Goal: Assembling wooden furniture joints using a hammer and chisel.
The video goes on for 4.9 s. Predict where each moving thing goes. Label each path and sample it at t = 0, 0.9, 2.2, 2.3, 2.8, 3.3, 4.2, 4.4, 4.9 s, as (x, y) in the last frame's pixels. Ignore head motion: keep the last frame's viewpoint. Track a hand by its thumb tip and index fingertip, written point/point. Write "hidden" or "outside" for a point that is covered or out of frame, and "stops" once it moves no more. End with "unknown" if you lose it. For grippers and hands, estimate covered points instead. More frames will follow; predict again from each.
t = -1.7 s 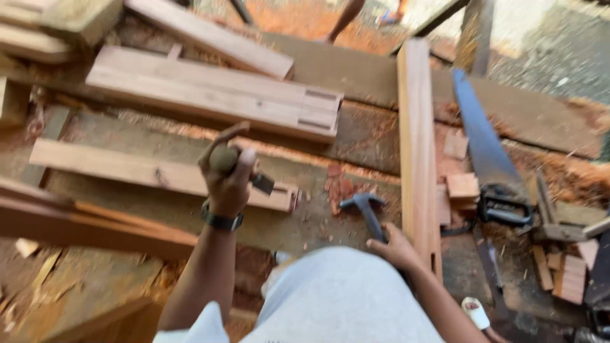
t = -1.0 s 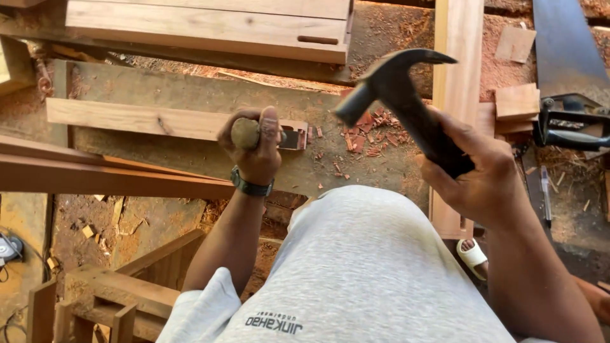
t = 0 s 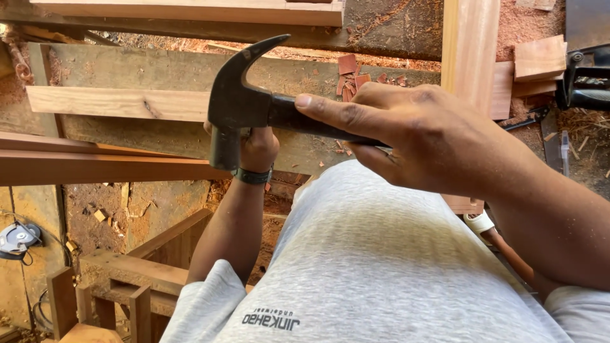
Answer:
black claw hammer: (281, 111) (281, 112) (287, 100) (290, 104) (297, 112) (317, 81) (302, 95) (305, 94) (302, 89)
wooden-handled chisel: hidden (265, 116) (266, 106) (264, 106) (254, 108) (241, 109) (269, 109) stops
left hand: (260, 110)/(242, 101) (281, 99)/(267, 90) (293, 93)/(271, 87) (292, 92)/(270, 87) (292, 101)/(268, 95) (257, 94)/(227, 94) (287, 95)/(283, 96) (275, 94)/(256, 82) (285, 98)/(269, 92)
right hand: (355, 142)/(307, 101) (344, 149)/(297, 105) (345, 135)/(302, 92) (344, 135)/(300, 94) (350, 142)/(304, 100) (370, 127)/(337, 72) (356, 135)/(316, 86) (358, 133)/(320, 84) (357, 130)/(317, 79)

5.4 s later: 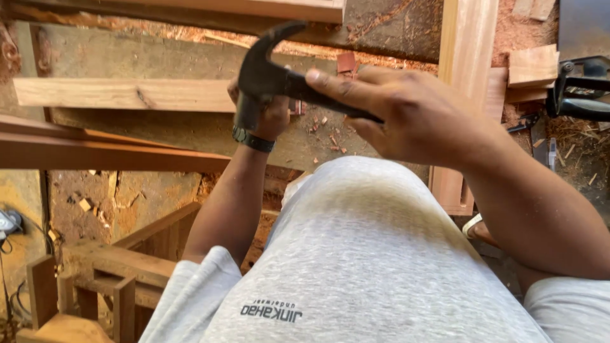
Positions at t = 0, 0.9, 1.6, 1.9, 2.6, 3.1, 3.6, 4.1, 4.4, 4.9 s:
black claw hammer: (299, 87) (360, 71) (316, 82) (309, 93) (305, 92) (311, 87) (349, 84) (353, 85) (343, 90) (329, 92)
wooden-handled chisel: (262, 95) (254, 74) (265, 76) (270, 77) (280, 79) (286, 81) (267, 85) (248, 99) (255, 94) (270, 102)
left hand: (284, 81)/(273, 76) (277, 39)/(265, 27) (294, 66)/(286, 70) (305, 73)/(285, 67) (301, 68)/(300, 71) (304, 66)/(294, 61) (302, 86)/(299, 74) (270, 72)/(260, 81) (282, 83)/(265, 80) (281, 91)/(254, 79)
right hand: (350, 122)/(310, 75) (390, 125)/(379, 60) (359, 128)/(332, 73) (350, 133)/(320, 79) (348, 127)/(317, 79) (349, 126)/(325, 78) (380, 136)/(370, 76) (389, 137)/(380, 78) (380, 136)/(370, 81) (367, 132)/(348, 84)

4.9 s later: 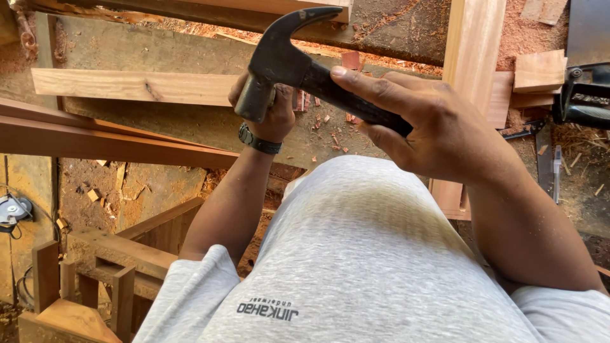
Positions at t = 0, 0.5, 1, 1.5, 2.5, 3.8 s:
black claw hammer: (321, 83) (310, 78) (307, 76) (311, 72) (364, 82) (279, 141)
wooden-handled chisel: (271, 95) (272, 93) (272, 93) (272, 94) (224, 150) (267, 142)
narrow mortised wooden rail with a knot: (168, 89) (168, 89) (168, 89) (168, 89) (168, 104) (153, 138)
left hand: (282, 85)/(255, 72) (291, 80)/(292, 83) (294, 77)/(292, 73) (283, 84)/(268, 78) (257, 134)/(282, 113) (283, 123)/(272, 117)
right hand: (359, 125)/(339, 75) (354, 119)/(326, 67) (352, 119)/(321, 66) (355, 114)/(326, 62) (392, 131)/(382, 74) (335, 164)/(293, 133)

